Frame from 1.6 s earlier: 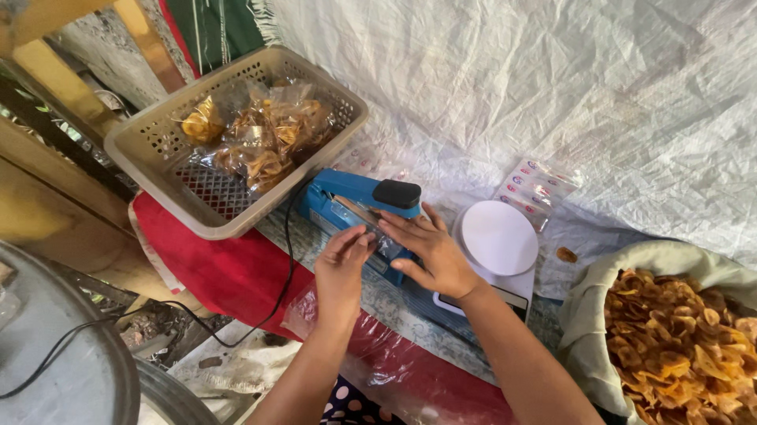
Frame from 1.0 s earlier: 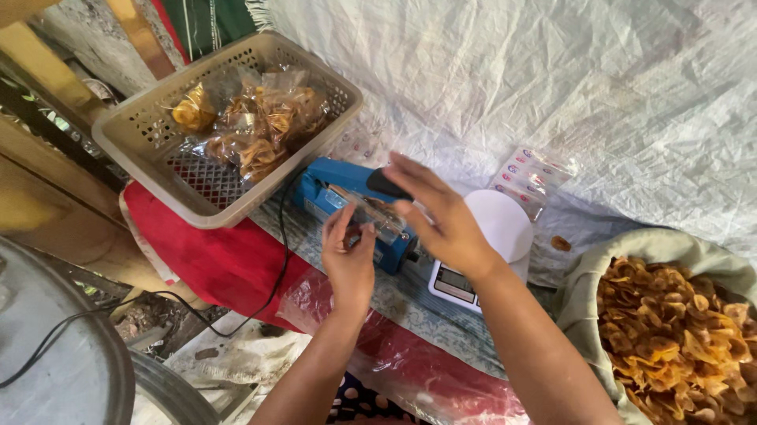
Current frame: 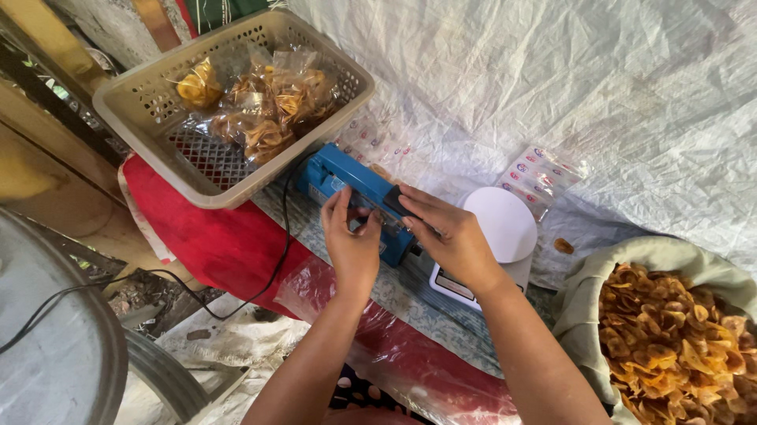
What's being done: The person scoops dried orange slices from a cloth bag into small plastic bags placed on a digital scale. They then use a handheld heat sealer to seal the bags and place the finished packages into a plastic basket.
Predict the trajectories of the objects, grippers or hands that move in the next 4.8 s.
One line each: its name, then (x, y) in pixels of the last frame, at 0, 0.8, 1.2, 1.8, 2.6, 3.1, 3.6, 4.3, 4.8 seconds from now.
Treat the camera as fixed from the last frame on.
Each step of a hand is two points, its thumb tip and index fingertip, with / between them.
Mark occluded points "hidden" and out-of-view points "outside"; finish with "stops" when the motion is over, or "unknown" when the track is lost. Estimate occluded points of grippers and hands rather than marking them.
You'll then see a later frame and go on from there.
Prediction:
small clear plastic bag of orange slices: (380, 179) (384, 180) (385, 179) (389, 178) (418, 208) (547, 230) (555, 228) (549, 230) (546, 228)
left hand: (375, 214)/(351, 185) (355, 216)/(344, 208) (378, 212)/(379, 219) (382, 215)/(384, 220) (411, 203)/(407, 217) (565, 210)/(553, 205) (561, 214)/(559, 206) (551, 214)/(554, 206) (539, 208)/(542, 202)
right hand: (406, 222)/(401, 197) (408, 223)/(404, 204) (411, 223)/(408, 203) (412, 222)/(408, 201) (453, 197)/(454, 156) (518, 230)/(518, 223) (569, 223)/(554, 213) (591, 225)/(569, 214) (617, 229)/(586, 221)

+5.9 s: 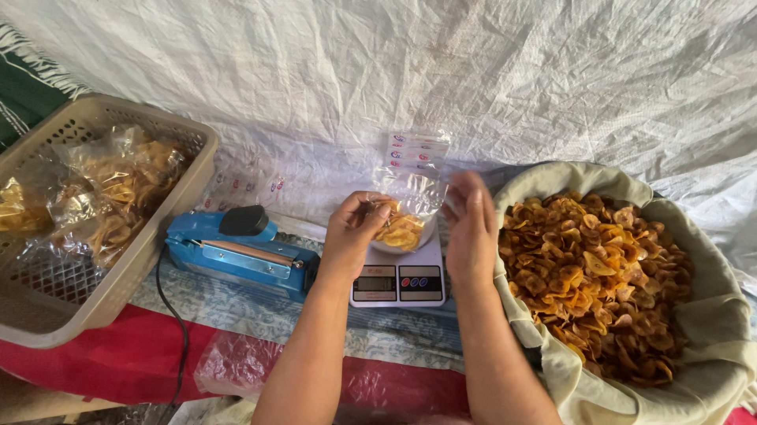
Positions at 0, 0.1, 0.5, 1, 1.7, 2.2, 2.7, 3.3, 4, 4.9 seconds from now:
small clear plastic bag of orange slices: (403, 221) (405, 223) (399, 207) (229, 272) (228, 275) (229, 266) (215, 250) (219, 246) (220, 241) (233, 238)
left hand: (385, 210)/(386, 202) (389, 213)/(390, 206) (349, 261)/(346, 239) (211, 296)/(208, 287) (229, 287)/(212, 276) (228, 286)/(206, 276) (222, 285)/(200, 277) (226, 284)/(201, 277) (210, 291)/(178, 284) (223, 276)/(238, 284)
right hand: (478, 194)/(457, 182) (456, 192)/(438, 180) (400, 198)/(390, 189) (245, 294)/(225, 287) (225, 277)/(208, 258) (219, 262)/(197, 227) (223, 289)/(204, 266) (234, 291)/(214, 270) (242, 288)/(225, 272) (248, 286)/(230, 270)

